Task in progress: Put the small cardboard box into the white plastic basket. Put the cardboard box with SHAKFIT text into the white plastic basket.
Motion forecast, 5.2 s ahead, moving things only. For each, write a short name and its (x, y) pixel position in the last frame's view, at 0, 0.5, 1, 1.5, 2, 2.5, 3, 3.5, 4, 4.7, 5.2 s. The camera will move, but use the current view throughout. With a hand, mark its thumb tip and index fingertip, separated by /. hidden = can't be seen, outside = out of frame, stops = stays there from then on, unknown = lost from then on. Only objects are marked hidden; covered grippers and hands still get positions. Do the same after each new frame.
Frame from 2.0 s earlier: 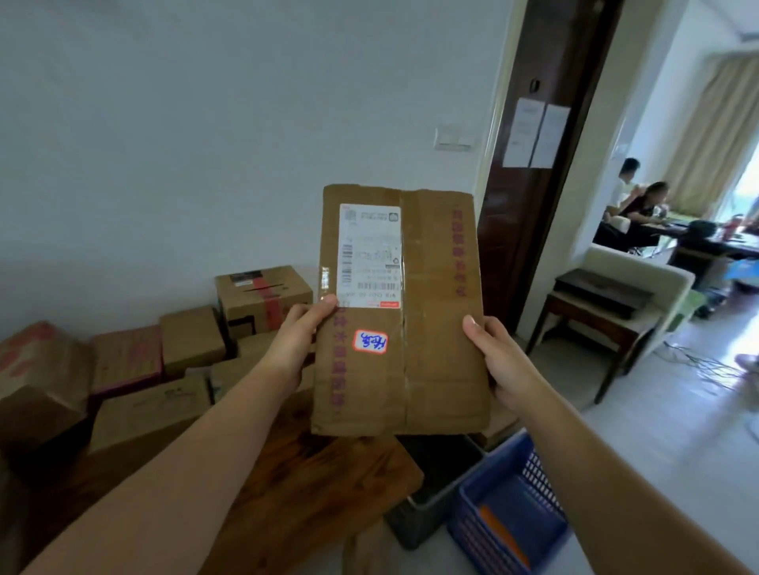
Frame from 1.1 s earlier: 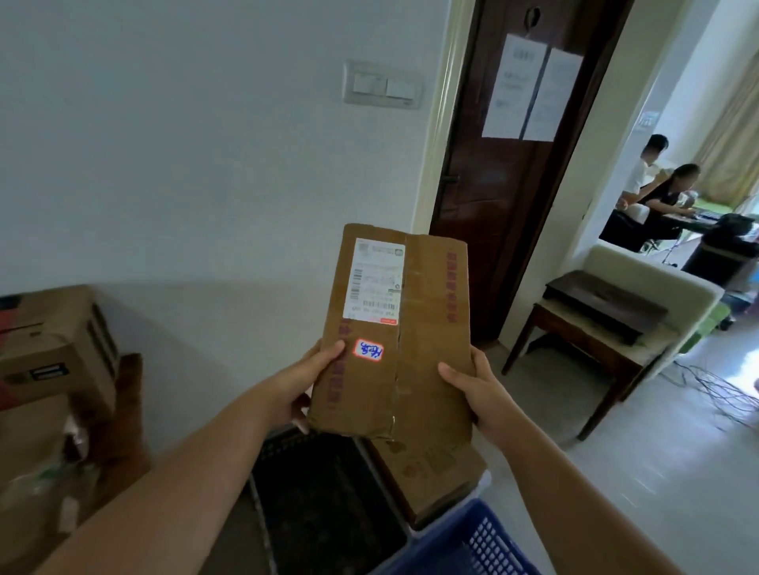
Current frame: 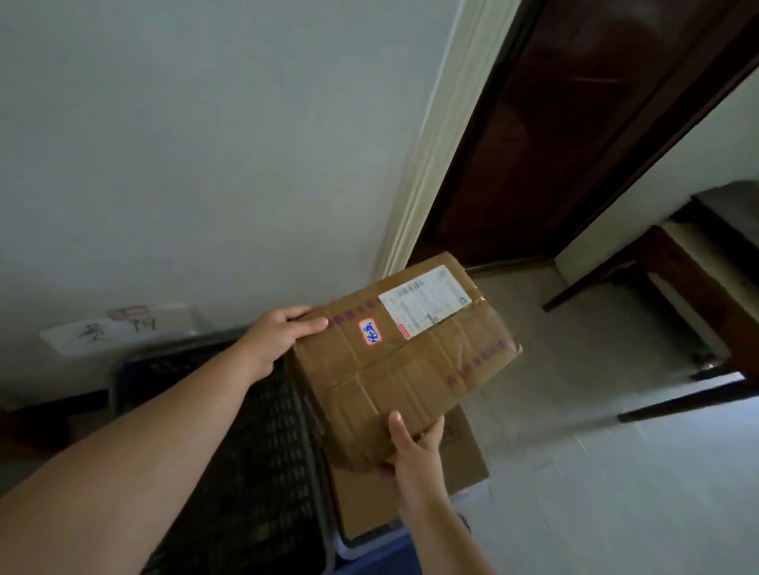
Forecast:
brown cardboard box with purple print: (401, 356) (402, 369) (379, 329) (377, 318) (378, 323) (387, 309) stops
left hand: (325, 326)/(329, 313) (328, 330)/(295, 340) (316, 318)/(309, 332) (308, 301)/(293, 319) (292, 293)/(257, 303) unknown
right hand: (393, 406)/(439, 401) (442, 378)/(484, 395) (432, 325)/(467, 320) (423, 319)/(464, 321) (439, 332)/(495, 347) (471, 430)/(503, 387) unknown

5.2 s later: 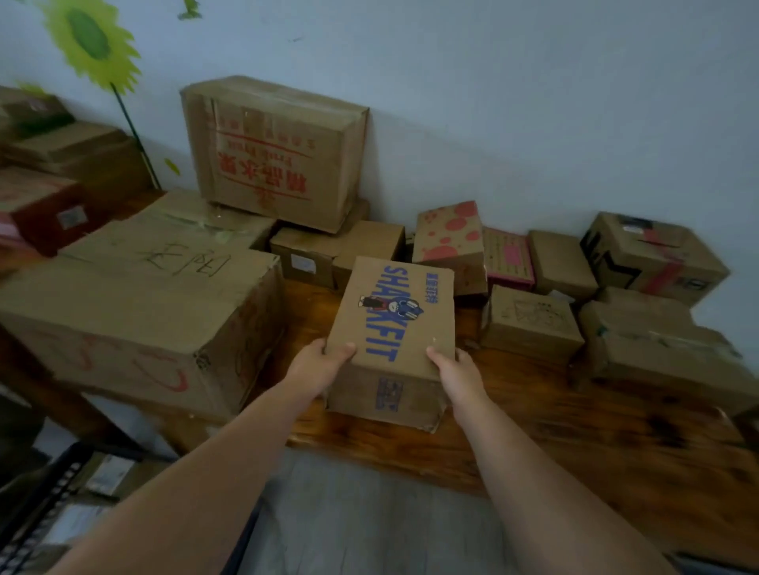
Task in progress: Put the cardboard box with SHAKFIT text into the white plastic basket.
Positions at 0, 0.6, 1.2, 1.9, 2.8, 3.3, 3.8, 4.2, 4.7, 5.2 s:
cardboard box with blue SHAKFIT text: (394, 338) (420, 307) (463, 288) (451, 338) (632, 359) outside outside outside outside outside
left hand: (352, 339)/(333, 341) (372, 305)/(356, 276) (416, 295)/(377, 258) (399, 255)/(394, 276) (588, 327)/(561, 327) outside outside outside outside outside
right hand: (429, 347)/(448, 348) (497, 282)/(469, 285) (523, 278)/(522, 283) (523, 304)/(523, 289) (739, 384)/(753, 349) outside outside outside outside outside

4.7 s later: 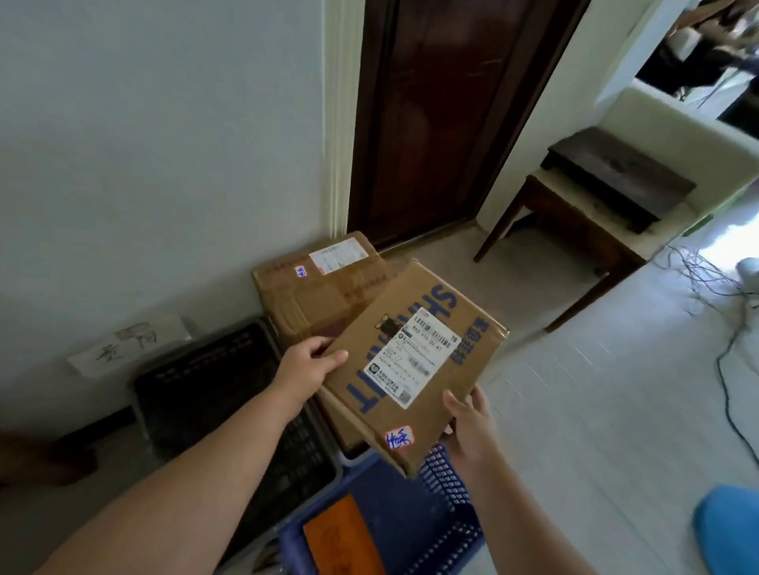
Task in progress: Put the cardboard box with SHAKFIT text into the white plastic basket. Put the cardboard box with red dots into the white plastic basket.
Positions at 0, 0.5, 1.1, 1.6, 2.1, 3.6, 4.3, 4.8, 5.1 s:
cardboard box with blue SHAKFIT text: (409, 362) (379, 373) (365, 364) stops
left hand: (347, 352)/(341, 344) (325, 355)/(320, 349) (313, 366)/(297, 363) (309, 340)/(292, 333) (131, 482)/(127, 412) unknown
right hand: (441, 396)/(452, 378) (384, 408)/(407, 389) (370, 397)/(377, 386) (373, 373)/(398, 364) (316, 494)/(348, 424) unknown

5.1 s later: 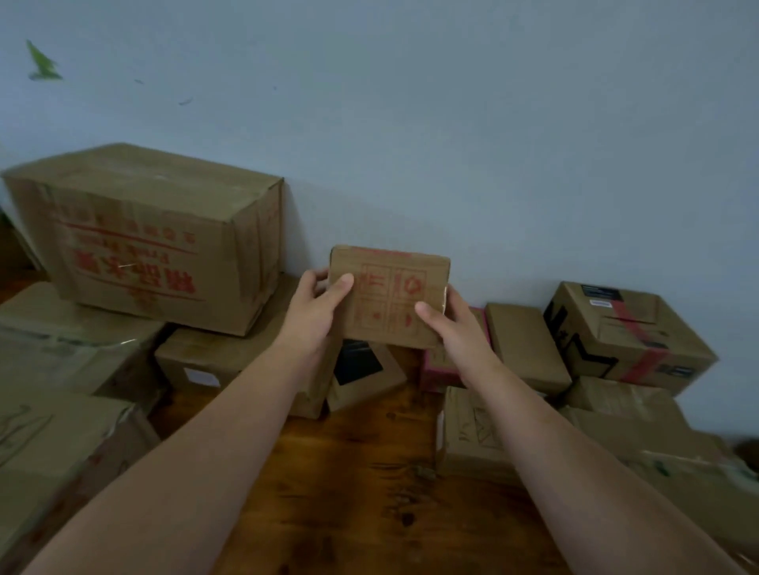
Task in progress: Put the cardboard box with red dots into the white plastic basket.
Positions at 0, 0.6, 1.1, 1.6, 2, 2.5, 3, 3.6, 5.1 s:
cardboard box with red dots: (389, 296) (386, 328) (388, 330) (433, 342) (711, 471) outside outside outside outside
left hand: (346, 273)/(343, 273) (367, 286)/(344, 282) (348, 298)/(333, 284) (399, 335)/(385, 288) (649, 445)/(574, 366) outside outside outside outside
right hand: (413, 301)/(425, 278) (463, 252)/(426, 291) (413, 316)/(425, 301) (470, 349)/(493, 327) (747, 459)/(741, 446) outside outside outside outside

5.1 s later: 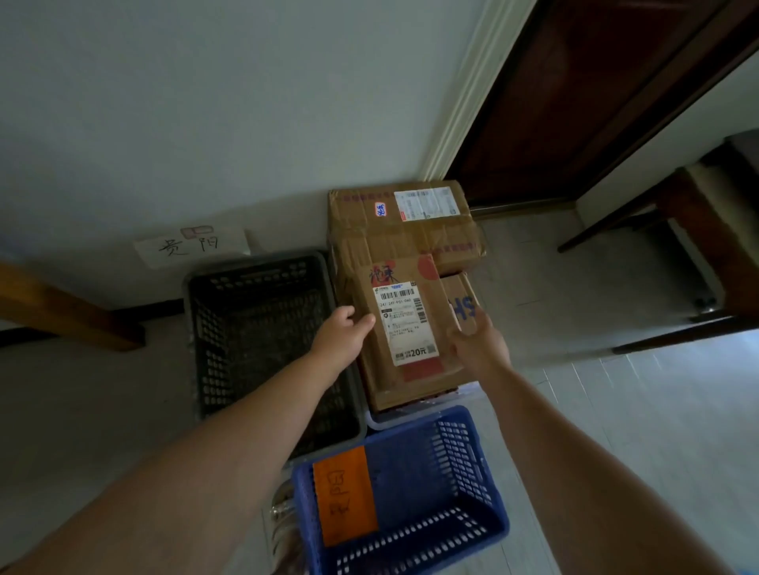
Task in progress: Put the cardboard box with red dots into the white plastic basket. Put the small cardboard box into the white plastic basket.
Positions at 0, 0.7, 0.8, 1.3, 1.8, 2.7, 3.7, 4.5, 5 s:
left hand: (373, 312)/(352, 306) (69, 558)/(110, 408) unknown
right hand: (451, 328)/(472, 305) (398, 535)/(432, 420) outside/(356, 516) unknown

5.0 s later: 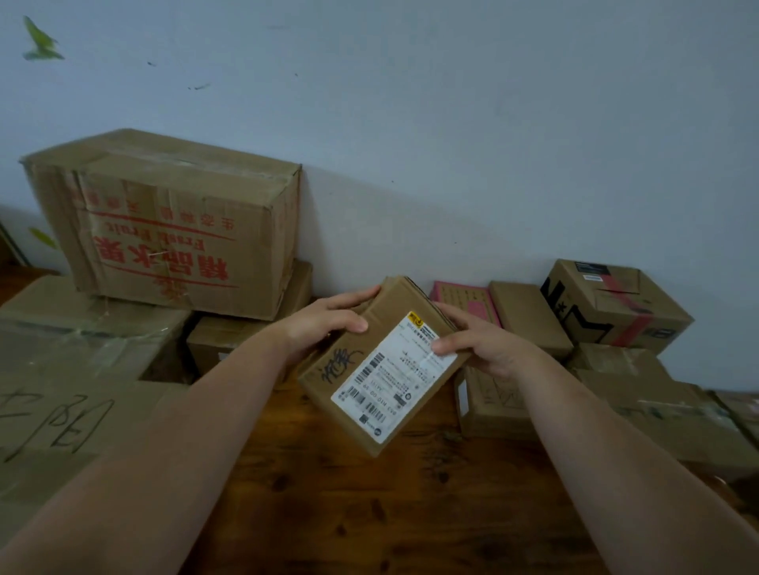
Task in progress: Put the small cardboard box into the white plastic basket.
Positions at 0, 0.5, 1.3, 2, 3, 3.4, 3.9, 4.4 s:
small plain cardboard box with white and yellow label: (384, 364) (412, 302) (649, 427) outside outside outside outside outside
left hand: (373, 333)/(382, 289) (381, 322)/(367, 295) (604, 425)/(584, 379) outside outside outside outside outside
right hand: (428, 354)/(413, 308) (449, 326)/(448, 308) (709, 462)/(689, 426) outside outside outside outside outside

